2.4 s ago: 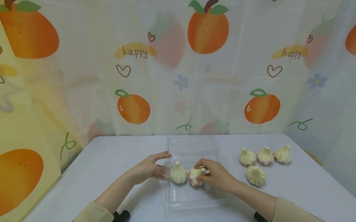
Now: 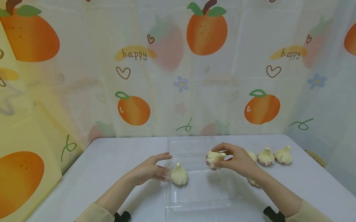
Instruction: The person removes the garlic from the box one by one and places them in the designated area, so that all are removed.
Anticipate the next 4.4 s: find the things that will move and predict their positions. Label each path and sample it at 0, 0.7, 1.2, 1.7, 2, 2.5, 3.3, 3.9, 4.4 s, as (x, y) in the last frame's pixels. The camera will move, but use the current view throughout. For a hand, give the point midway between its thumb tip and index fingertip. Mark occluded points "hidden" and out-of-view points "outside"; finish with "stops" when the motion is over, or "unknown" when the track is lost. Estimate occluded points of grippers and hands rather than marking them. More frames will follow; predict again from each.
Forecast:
purple-streaked garlic bulb: (215, 160) (235, 148) (251, 146) (264, 149) (272, 153) (277, 159) (278, 170) (278, 171) (280, 173)
right hand: (209, 157) (229, 145) (245, 142) (259, 145) (265, 149) (270, 155) (270, 166) stops

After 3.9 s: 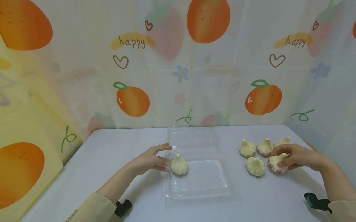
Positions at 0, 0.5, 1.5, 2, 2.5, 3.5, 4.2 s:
right hand: (270, 159) (271, 160) (269, 153) (254, 136) (226, 140) (184, 155) (175, 158)

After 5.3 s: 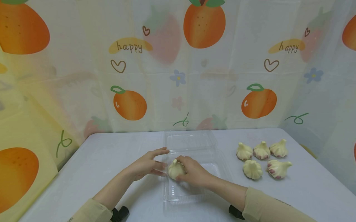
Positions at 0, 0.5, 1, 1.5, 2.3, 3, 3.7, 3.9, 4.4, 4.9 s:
cream-white garlic bulb: (176, 170) (176, 171) (178, 170) (185, 163) (203, 141) (223, 130) (253, 126) (261, 126) (280, 131) (288, 138)
right hand: (172, 170) (172, 171) (174, 170) (181, 164) (199, 142) (218, 130) (249, 127) (257, 127) (274, 131) (282, 137)

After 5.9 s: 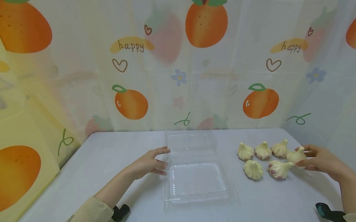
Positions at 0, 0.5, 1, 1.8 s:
cream-white garlic bulb: (296, 157) (296, 165) stops

